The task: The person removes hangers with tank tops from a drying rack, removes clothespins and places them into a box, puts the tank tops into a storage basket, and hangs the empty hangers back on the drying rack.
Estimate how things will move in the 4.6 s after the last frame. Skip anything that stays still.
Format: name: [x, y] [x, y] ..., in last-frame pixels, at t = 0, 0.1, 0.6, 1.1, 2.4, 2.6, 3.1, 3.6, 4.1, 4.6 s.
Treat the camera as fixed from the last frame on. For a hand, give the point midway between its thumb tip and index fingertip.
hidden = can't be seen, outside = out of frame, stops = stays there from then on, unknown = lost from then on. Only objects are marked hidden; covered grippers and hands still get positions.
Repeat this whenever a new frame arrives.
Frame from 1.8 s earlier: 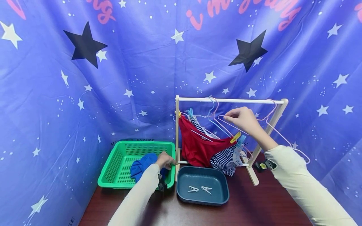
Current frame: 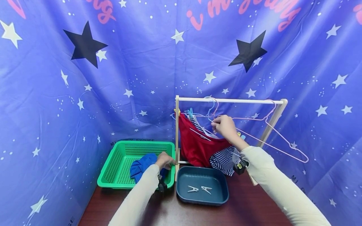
light blue wire hanger: [208, 126] [208, 126] [213, 125] [220, 131] [212, 141] [209, 143] [209, 138] stops
red tank top: [199, 147] [199, 146] [201, 145] [203, 149] [200, 155] stops
left hand: [179, 164] [179, 164] [179, 164] [179, 164] [178, 164] [178, 163] [178, 163] [178, 163] [174, 153] [172, 132]
right hand: [216, 125] [217, 124] [223, 122] [231, 128] [225, 141] [222, 141] [222, 137] stops

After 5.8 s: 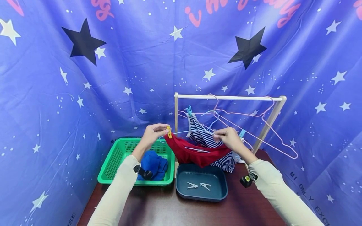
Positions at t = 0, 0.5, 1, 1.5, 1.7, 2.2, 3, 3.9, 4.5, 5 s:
yellow clothespin: [169, 132] [168, 136] [167, 137] [166, 137] [166, 137] [165, 136] [163, 133] [183, 145] [193, 155] [197, 161]
left hand: [173, 129] [172, 131] [172, 132] [171, 133] [171, 133] [169, 131] [166, 127] [189, 140] [199, 153] [205, 163]

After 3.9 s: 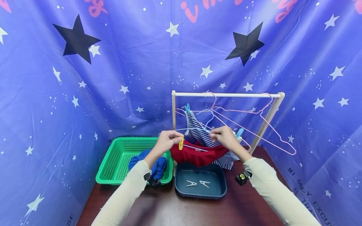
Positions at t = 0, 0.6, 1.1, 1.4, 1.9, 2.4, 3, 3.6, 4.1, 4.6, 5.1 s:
light blue wire hanger: [202, 136] [201, 136] [201, 135] [200, 136] [200, 135] [199, 135] [198, 135] [197, 136] [194, 140] [188, 143] [183, 144]
red tank top: [197, 155] [198, 155] [199, 154] [195, 153] [194, 153] [193, 154] [192, 154] [192, 154] [189, 156] [180, 151] [176, 151]
yellow clothespin: [181, 144] [191, 154] [196, 159] [198, 164] hidden hidden hidden hidden hidden hidden hidden
left hand: [187, 138] [198, 152] [203, 161] [206, 168] [208, 173] [205, 176] [198, 178] [196, 183] [197, 182] [211, 167] [219, 159]
right hand: [215, 136] [213, 134] [213, 135] [212, 135] [212, 134] [210, 135] [209, 135] [209, 136] [205, 140] [198, 144] [193, 144]

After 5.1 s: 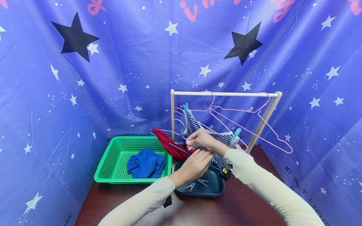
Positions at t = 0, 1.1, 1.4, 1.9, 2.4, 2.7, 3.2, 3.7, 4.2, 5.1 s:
light blue wire hanger: [182, 143] [180, 145] [180, 145] [179, 146] [178, 147] [179, 147] [183, 147] [187, 142] [190, 138] [191, 137]
red tank top: [174, 149] [173, 150] [172, 151] [172, 152] [171, 153] [172, 153] [175, 154] [182, 154] [186, 153] [187, 153]
yellow clothespin: hidden hidden hidden [208, 156] [207, 158] [206, 159] [205, 162] [205, 166] [205, 170] [206, 180]
left hand: [218, 157] [213, 162] [213, 161] [212, 161] [211, 161] [210, 162] [210, 164] [209, 168] [209, 172] [209, 180]
right hand: [191, 143] [190, 146] [189, 147] [189, 148] [189, 149] [189, 149] [193, 147] [196, 142] [201, 137] [201, 137]

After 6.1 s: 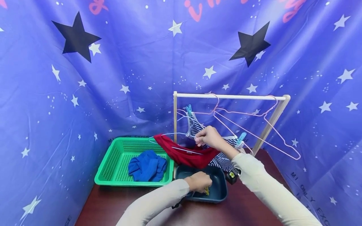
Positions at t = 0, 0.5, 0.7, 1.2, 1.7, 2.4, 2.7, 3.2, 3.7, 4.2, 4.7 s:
light blue wire hanger: [191, 140] [189, 140] [189, 140] [188, 141] [188, 141] [189, 141] [191, 140] [194, 139] [198, 136] [200, 136] [201, 136]
red tank top: [187, 156] [186, 156] [186, 156] [186, 156] [185, 156] [185, 156] [186, 155] [178, 148] [192, 153] stops
left hand: [210, 191] [210, 187] [210, 187] [211, 190] [209, 188] [212, 191] [214, 186] [210, 162] [179, 129] [171, 131] [168, 130]
right hand: [199, 140] [199, 140] [199, 140] [198, 140] [198, 141] [198, 140] [200, 139] [204, 139] [209, 136] [211, 135] [212, 136]

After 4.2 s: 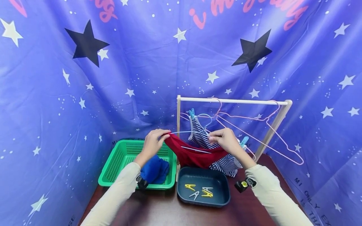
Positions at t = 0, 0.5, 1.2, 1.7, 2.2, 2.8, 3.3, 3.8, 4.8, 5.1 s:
light blue wire hanger: [203, 139] [204, 139] [209, 138] [208, 137] [207, 135] [195, 136] [185, 135] [183, 137] [179, 135] [177, 134]
red tank top: [196, 155] [196, 155] [194, 154] [194, 154] [194, 155] [195, 160] [199, 160] [201, 164] [201, 167] [201, 168]
left hand: [174, 134] [171, 133] [162, 133] [163, 135] [163, 137] [177, 143] [197, 151] [210, 156] [210, 158] [211, 160]
right hand: [214, 138] [215, 139] [221, 140] [219, 138] [219, 138] [204, 137] [192, 138] [190, 140] [186, 140] [184, 138]

